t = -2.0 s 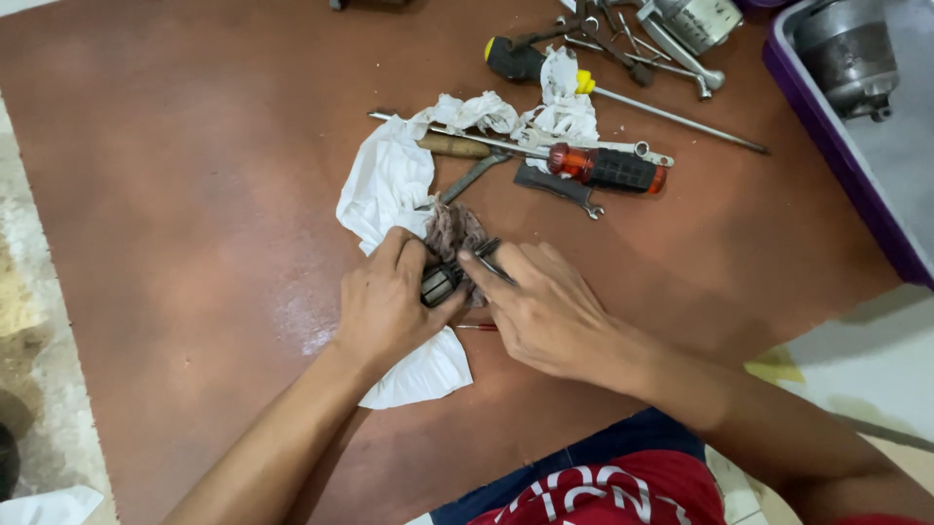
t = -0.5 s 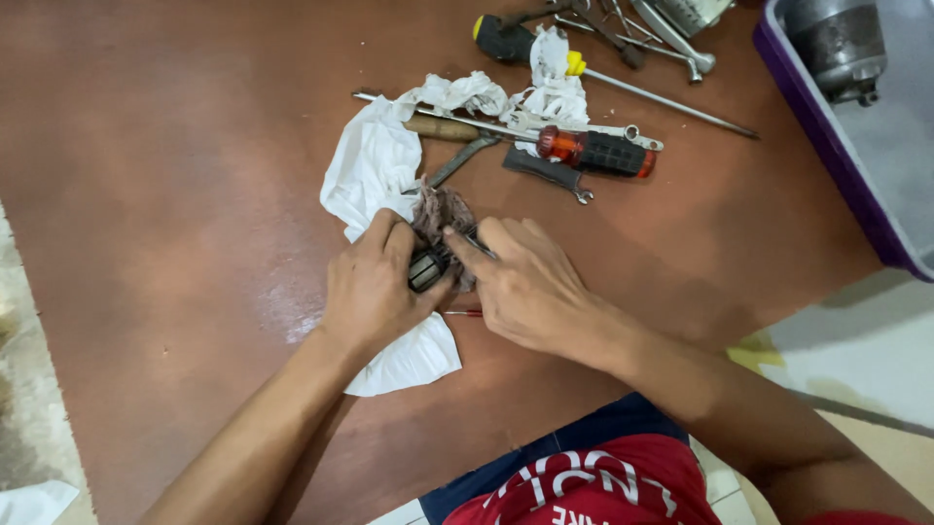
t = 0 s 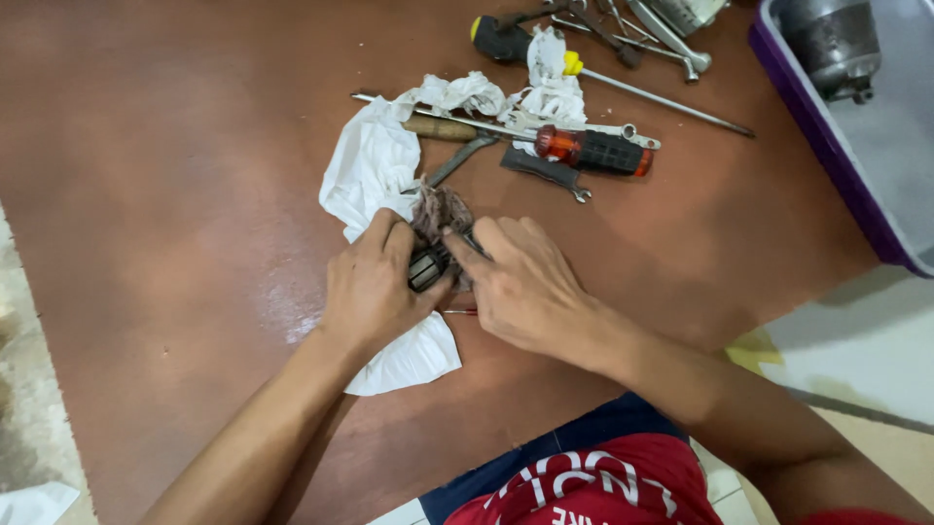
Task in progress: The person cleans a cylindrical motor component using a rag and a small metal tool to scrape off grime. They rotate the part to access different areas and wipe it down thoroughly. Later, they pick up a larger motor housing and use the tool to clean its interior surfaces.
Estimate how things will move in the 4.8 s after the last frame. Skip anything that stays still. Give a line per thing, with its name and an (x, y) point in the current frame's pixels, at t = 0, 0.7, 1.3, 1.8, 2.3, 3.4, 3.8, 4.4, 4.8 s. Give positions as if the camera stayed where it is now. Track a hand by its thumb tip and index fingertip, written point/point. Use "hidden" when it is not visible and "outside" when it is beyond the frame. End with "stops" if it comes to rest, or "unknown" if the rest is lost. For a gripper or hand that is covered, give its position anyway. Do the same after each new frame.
motor armature with shaft: (429, 265) (428, 265) (429, 262) (435, 265) (443, 268) stops
thin gray scraping strip: (473, 242) (492, 239) (489, 237) (480, 246) (478, 254) (500, 232) (483, 258) (478, 253) (471, 248)
left hand: (446, 276)/(407, 251) (454, 289)/(410, 241) (444, 281)/(413, 247) (460, 298)/(427, 242) (462, 281)/(420, 262) (457, 300)/(422, 262) (457, 288)/(423, 263) (454, 292)/(421, 260) (454, 296)/(422, 258)
right hand: (477, 269)/(445, 232) (502, 262)/(462, 231) (496, 265)/(461, 237) (488, 273)/(456, 246) (490, 284)/(455, 255) (512, 259)/(482, 221) (494, 286)/(455, 252) (496, 282)/(452, 247) (489, 281)/(446, 249)

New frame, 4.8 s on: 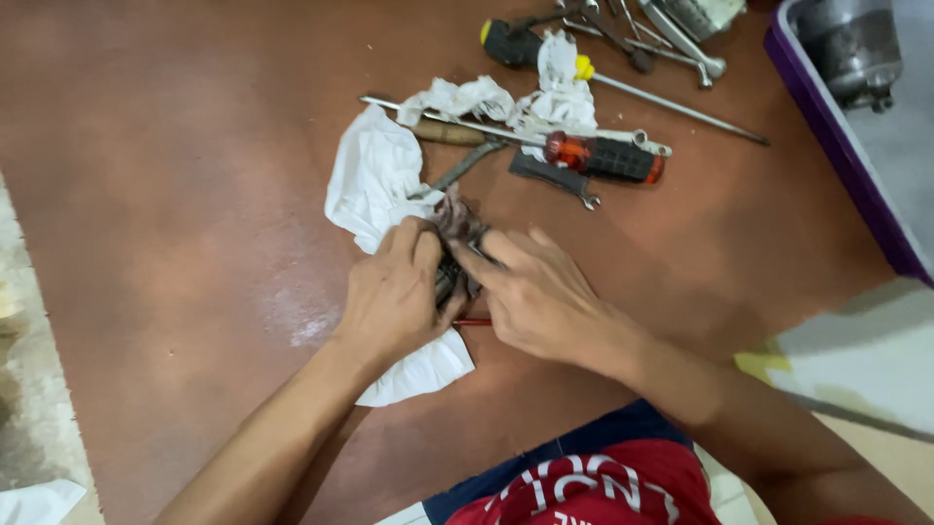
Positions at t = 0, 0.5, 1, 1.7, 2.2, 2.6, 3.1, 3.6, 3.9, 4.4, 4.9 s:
thin gray scraping strip: (476, 249) (478, 249) (479, 248) (497, 244) (501, 247) (499, 248) (492, 255) (492, 257) (486, 255) (485, 255) (485, 263)
right hand: (493, 283)/(451, 249) (495, 278)/(455, 251) (494, 276)/(454, 248) (514, 271)/(471, 245) (511, 272)/(472, 246) (510, 274)/(472, 248) (503, 283)/(461, 253) (504, 286)/(461, 258) (504, 288)/(460, 259) (502, 290)/(457, 254) (507, 298)/(460, 266)

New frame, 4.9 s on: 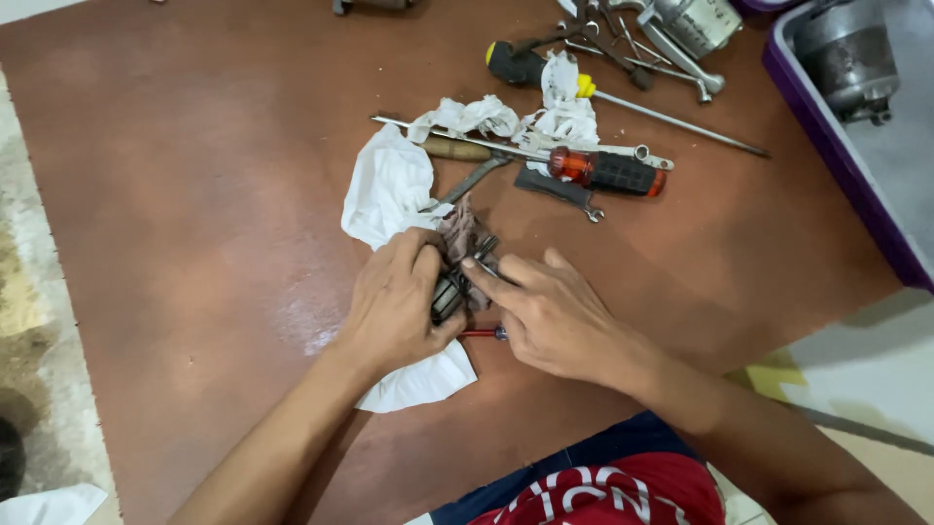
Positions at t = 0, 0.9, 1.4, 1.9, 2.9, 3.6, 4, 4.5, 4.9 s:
motor armature with shaft: (450, 290) (446, 289) (450, 288) (450, 289) (446, 286) (433, 273) (399, 251) (400, 244) (362, 245)
thin gray scraping strip: (489, 270) (504, 253) (495, 266) (477, 257) (493, 252) (517, 244) (493, 237) (480, 250) (450, 229)
left hand: (472, 311)/(436, 274) (467, 305)/(434, 271) (471, 296)/(429, 273) (472, 297)/(432, 278) (464, 301)/(425, 272) (457, 281)/(418, 262) (362, 229)/(414, 242) (366, 223)/(399, 248) (326, 209)/(390, 244)
right hand: (511, 304)/(465, 273) (518, 286)/(474, 251) (507, 296)/(465, 265) (496, 293)/(454, 261) (507, 289)/(461, 254) (523, 262)/(488, 215) (502, 254)/(468, 222) (480, 266)/(442, 240) (451, 242)/(423, 211)

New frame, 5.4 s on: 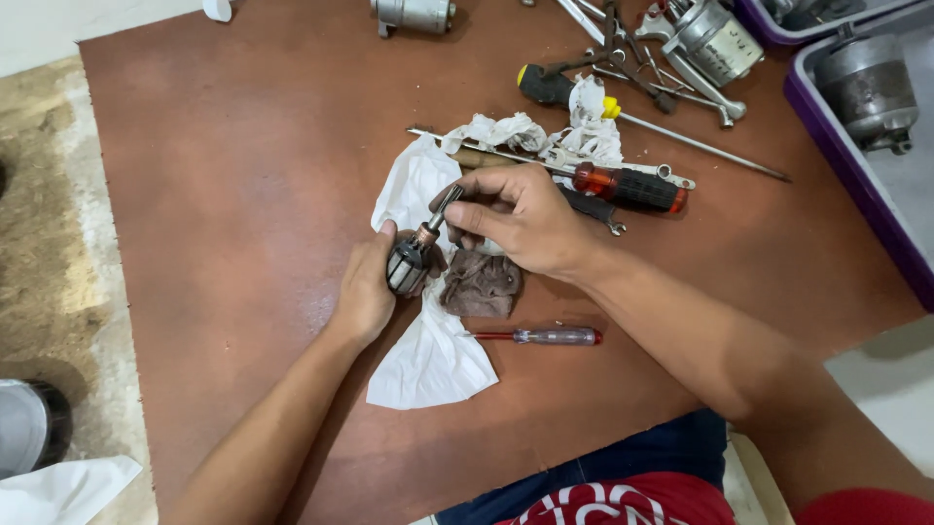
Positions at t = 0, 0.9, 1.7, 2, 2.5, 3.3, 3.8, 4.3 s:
motor armature with shaft: (412, 260) (351, 236) (371, 245) (384, 251) (404, 264) (438, 268) (424, 258) (415, 255)
small crumpled white tissue: (499, 133) (482, 129) (463, 127) (403, 235) (399, 271) (465, 288) (471, 220) (519, 156)
left hand: (389, 214)/(428, 267) (320, 198)/(365, 229) (308, 202)/(392, 241) (332, 211)/(398, 250) (385, 205)/(419, 257) (439, 268)/(434, 289) (394, 231)/(411, 286) (378, 218)/(410, 284)
right hand: (447, 210)/(442, 209) (521, 128)/(512, 100) (489, 139)/(480, 126) (422, 237)/(406, 219) (430, 245)/(411, 241) (464, 286)/(487, 279) (491, 212)/(470, 194) (507, 274)/(518, 238)

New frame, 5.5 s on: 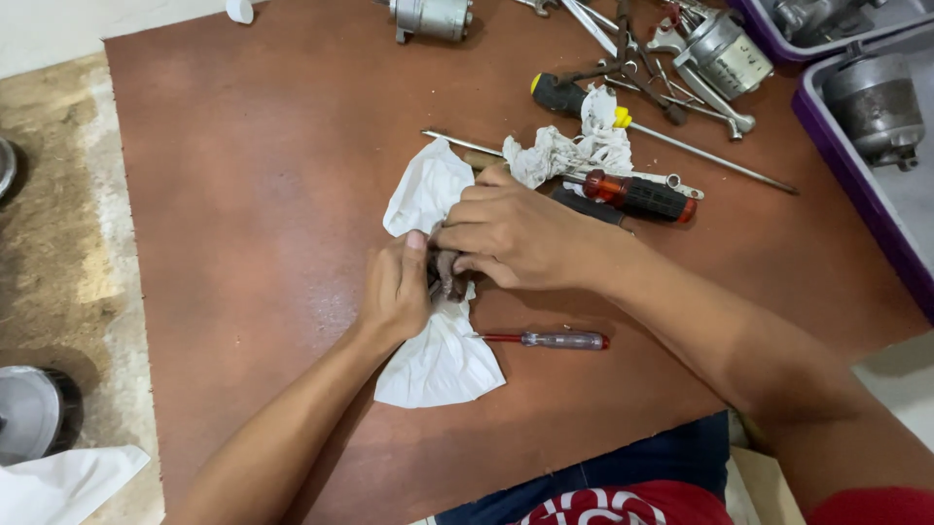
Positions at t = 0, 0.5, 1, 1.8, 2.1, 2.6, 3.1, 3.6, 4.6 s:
motor armature with shaft: (433, 268) (437, 268) (433, 262) (432, 259) (412, 253) (380, 218) (452, 216) (463, 205) (462, 231)
dirty brown rag: (454, 274) (457, 267) (499, 214) (471, 257) (506, 210) (455, 255) (477, 256) (502, 237) (508, 255)
left hand: (411, 232)/(430, 285) (408, 230)/(427, 289) (399, 220)/(426, 284) (410, 231)/(432, 277) (371, 214)/(432, 264) (320, 196)/(400, 202) (345, 227)/(446, 192) (501, 286)/(436, 187) (454, 241)/(471, 234)
right hand: (446, 266)/(447, 244) (465, 265)/(444, 255) (504, 202)/(487, 188) (444, 246)/(446, 225) (480, 182)/(479, 168) (434, 252)/(439, 229) (434, 236)/(445, 174) (480, 182)/(458, 184) (477, 199)/(445, 197)

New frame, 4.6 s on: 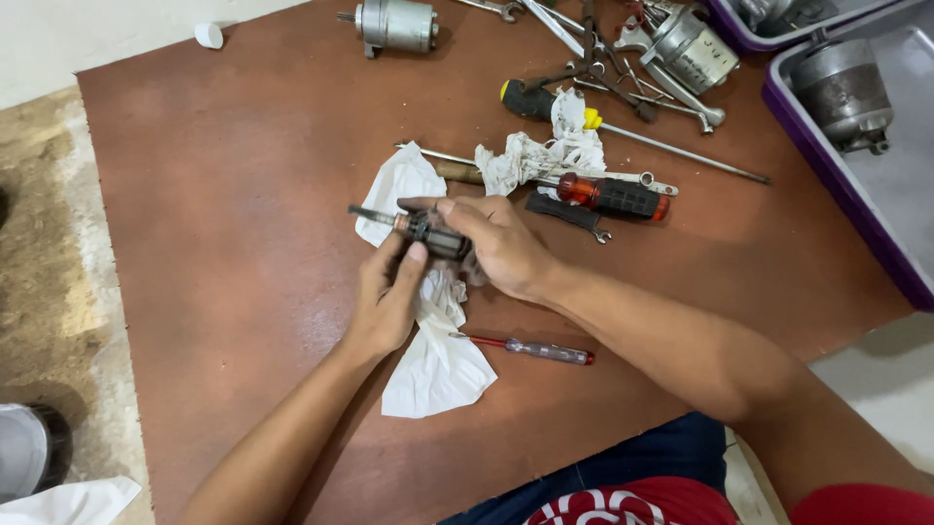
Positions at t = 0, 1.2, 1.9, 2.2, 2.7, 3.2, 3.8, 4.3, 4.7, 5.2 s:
motor armature with shaft: (433, 236) (409, 232) (413, 238) (414, 249) (418, 250) (419, 251) (413, 254) (391, 253) (392, 255) (412, 244)
dirty brown rag: (467, 258) (448, 226) (447, 223) (441, 234) (451, 250) (453, 247) (459, 247) (440, 265) (449, 268) (446, 251)
left hand: (426, 246)/(444, 238) (438, 272)/(422, 206) (450, 256)/(411, 205) (450, 261)/(422, 209) (451, 268)/(414, 198) (435, 274)/(401, 198) (402, 270)/(408, 205) (372, 253)/(404, 203) (371, 248)/(401, 203) (414, 253)/(402, 210)
right hand: (444, 204)/(414, 204) (415, 253)/(417, 198) (439, 209)/(426, 178) (413, 250)/(427, 222) (416, 252)/(421, 233) (425, 249)/(423, 233) (445, 218)/(431, 217) (412, 276)/(415, 252) (425, 275)/(420, 260) (406, 283)/(417, 230)

